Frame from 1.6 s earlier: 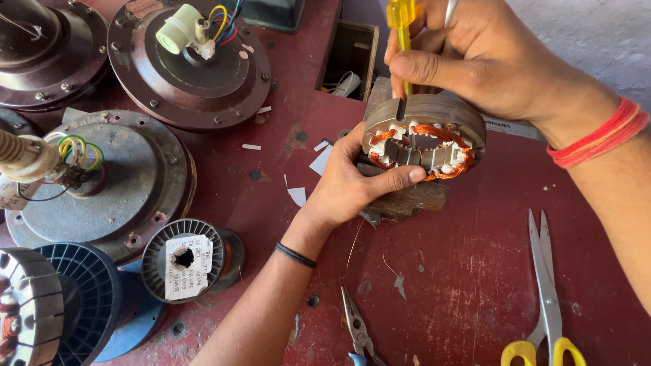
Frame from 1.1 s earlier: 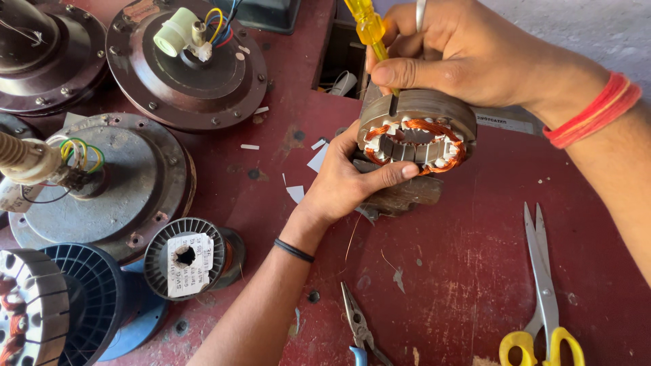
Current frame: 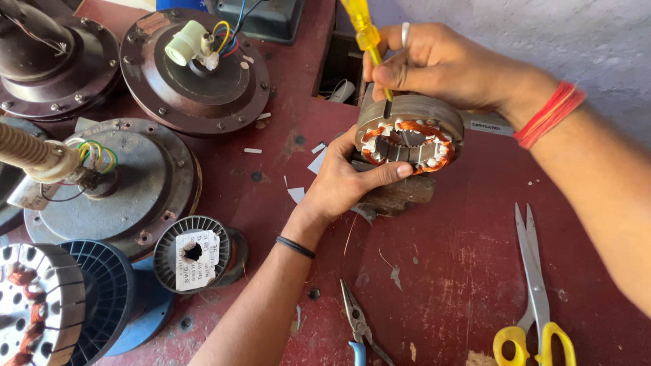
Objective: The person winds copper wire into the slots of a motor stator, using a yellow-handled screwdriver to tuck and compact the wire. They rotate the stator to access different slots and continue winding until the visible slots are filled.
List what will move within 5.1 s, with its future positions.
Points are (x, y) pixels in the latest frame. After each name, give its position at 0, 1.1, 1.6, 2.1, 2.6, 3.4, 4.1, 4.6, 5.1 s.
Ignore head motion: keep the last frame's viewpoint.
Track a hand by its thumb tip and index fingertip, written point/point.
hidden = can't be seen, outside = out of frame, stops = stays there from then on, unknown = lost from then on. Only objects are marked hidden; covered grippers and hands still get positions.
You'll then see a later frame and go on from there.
yellow-handled screwdriver: (368, 39) (528, 69) (494, 42) (468, 34) (464, 36) (458, 39) (455, 93) (555, 333) (479, 281)
left hand: (408, 173)/(401, 135) (408, 182)/(408, 152) (408, 186)/(408, 153) (405, 186)/(407, 157) (404, 186)/(404, 157) (402, 185)/(404, 157) (400, 184)/(404, 156) (396, 193)/(399, 166) (395, 192)/(396, 166)
right hand: (376, 78)/(369, 78) (501, 82)/(493, 88) (469, 70)/(463, 76) (444, 69)/(444, 72) (441, 69)/(440, 72) (436, 71)/(436, 76) (445, 100)/(439, 110) (495, 258)/(518, 270) (431, 219)/(449, 239)

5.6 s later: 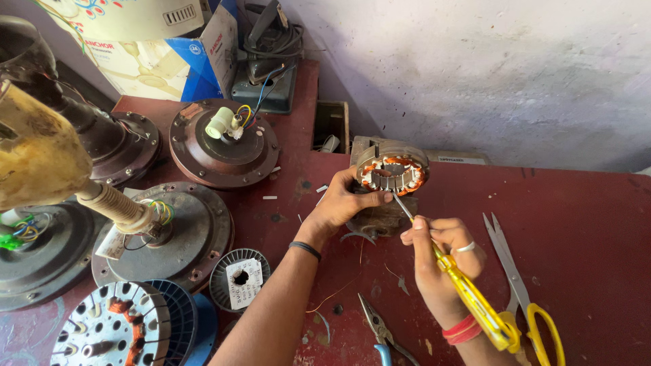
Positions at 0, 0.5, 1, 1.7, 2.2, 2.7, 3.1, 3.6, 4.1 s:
yellow-handled screwdriver: (447, 264) (437, 271) (416, 274) (407, 258) (404, 252) (439, 278) (456, 244) (450, 245) (448, 250)
right hand: (416, 223)/(427, 238) (411, 227)/(425, 241) (395, 232)/(404, 236) (389, 222)/(398, 228) (390, 213)/(399, 223) (408, 233)/(418, 244) (419, 208)/(430, 222) (416, 209)/(427, 222) (414, 215)/(428, 227)

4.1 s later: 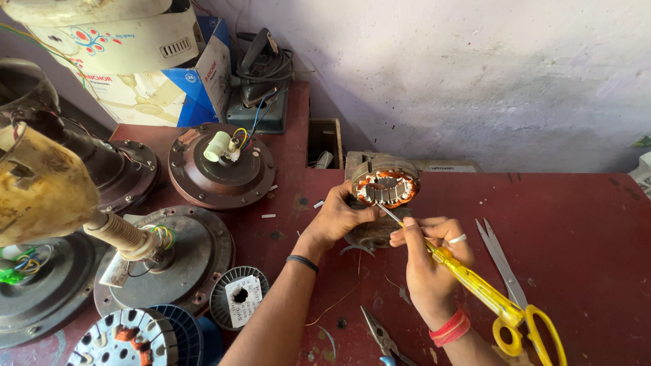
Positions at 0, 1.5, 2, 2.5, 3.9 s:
yellow-handled screwdriver: (444, 256) (512, 264) (452, 294) hidden (445, 306)
left hand: (385, 215)/(381, 196) (383, 214)/(377, 189) (370, 283)/(353, 253) (362, 336)/(358, 327) (373, 201)/(380, 227)
right hand: (409, 224)/(423, 235) (460, 231)/(471, 237) (449, 295)/(463, 289) (379, 239)/(376, 217) (422, 150)/(395, 174)

